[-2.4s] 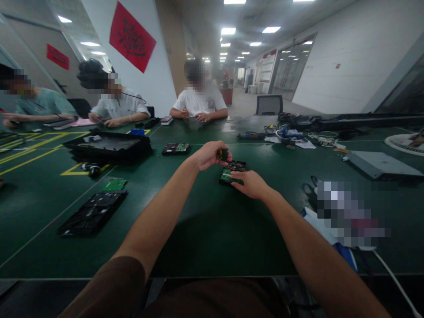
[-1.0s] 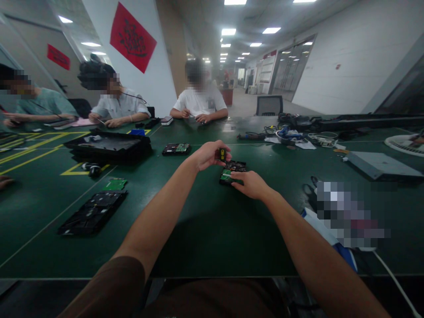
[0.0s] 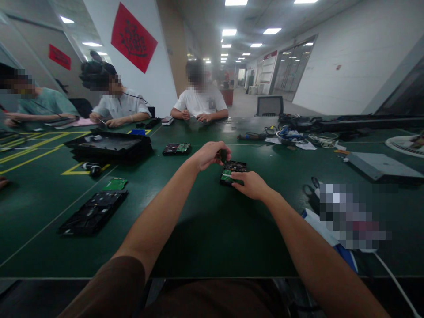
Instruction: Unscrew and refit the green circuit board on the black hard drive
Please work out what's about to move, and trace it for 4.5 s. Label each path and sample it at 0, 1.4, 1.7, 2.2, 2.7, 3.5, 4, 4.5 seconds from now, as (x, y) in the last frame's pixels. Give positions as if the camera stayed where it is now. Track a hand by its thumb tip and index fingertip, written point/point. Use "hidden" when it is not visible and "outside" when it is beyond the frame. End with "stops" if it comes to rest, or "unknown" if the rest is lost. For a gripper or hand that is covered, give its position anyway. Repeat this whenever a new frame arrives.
left hand: (228, 147)/(230, 152) (225, 145)/(228, 149) (225, 145)/(228, 148) (225, 144)/(229, 150) (225, 144)/(228, 150) (227, 145)/(230, 150) (227, 145)/(229, 149) (226, 144)/(229, 143)

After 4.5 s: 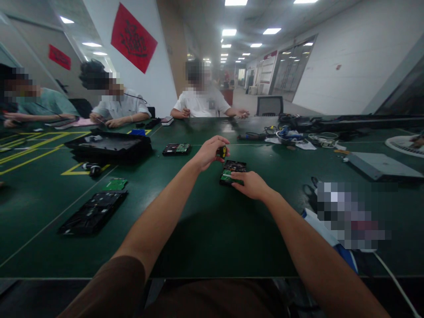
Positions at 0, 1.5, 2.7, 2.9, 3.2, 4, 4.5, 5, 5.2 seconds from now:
left hand: (225, 144)/(229, 143) (231, 149)/(225, 143) (229, 142)/(229, 148) (229, 143)/(229, 148) (227, 144)/(225, 145) (226, 143)/(228, 148) (227, 143)/(229, 150) stops

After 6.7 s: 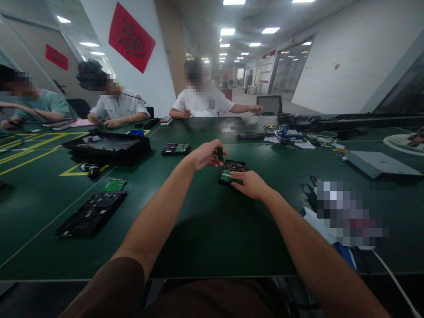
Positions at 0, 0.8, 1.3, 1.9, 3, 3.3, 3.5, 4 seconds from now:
left hand: (223, 146)/(226, 153) (223, 146)/(225, 152) (223, 145)/(225, 151) (222, 145)/(225, 151) (235, 149)/(229, 153) (234, 155)/(230, 158) stops

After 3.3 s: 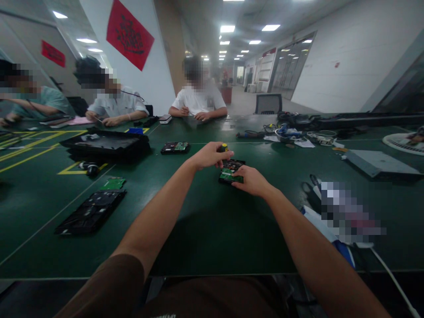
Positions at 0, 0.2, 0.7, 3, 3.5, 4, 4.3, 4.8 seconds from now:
black and yellow screwdriver: (222, 150) (222, 150) (221, 150) hidden (214, 148) (216, 150) (218, 152) (227, 158)
right hand: (233, 183)/(232, 175) (233, 183)/(232, 175) (233, 183)/(233, 176) (259, 171)/(259, 173) (233, 172)/(233, 171) (230, 174)/(230, 174) (232, 171)/(232, 173) (243, 165)/(239, 154)

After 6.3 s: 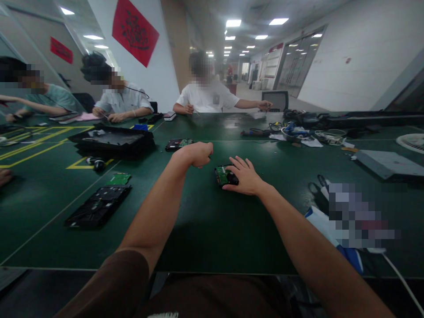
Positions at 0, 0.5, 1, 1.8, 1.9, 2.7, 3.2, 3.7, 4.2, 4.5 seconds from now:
black and yellow screwdriver: (211, 155) (214, 147) (221, 147) (222, 152) (222, 152) (222, 152) (222, 153) (231, 152) stops
left hand: (207, 160)/(211, 155) (216, 152)/(218, 147) (227, 148)/(225, 144) (227, 149)/(224, 146) (228, 150)/(224, 146) (227, 149)/(224, 146) (226, 150)/(225, 147) (231, 149)/(235, 148) (240, 136)/(242, 141) (239, 135)/(237, 143)
right hand: (223, 187)/(225, 169) (228, 185)/(230, 170) (233, 183)/(234, 168) stops

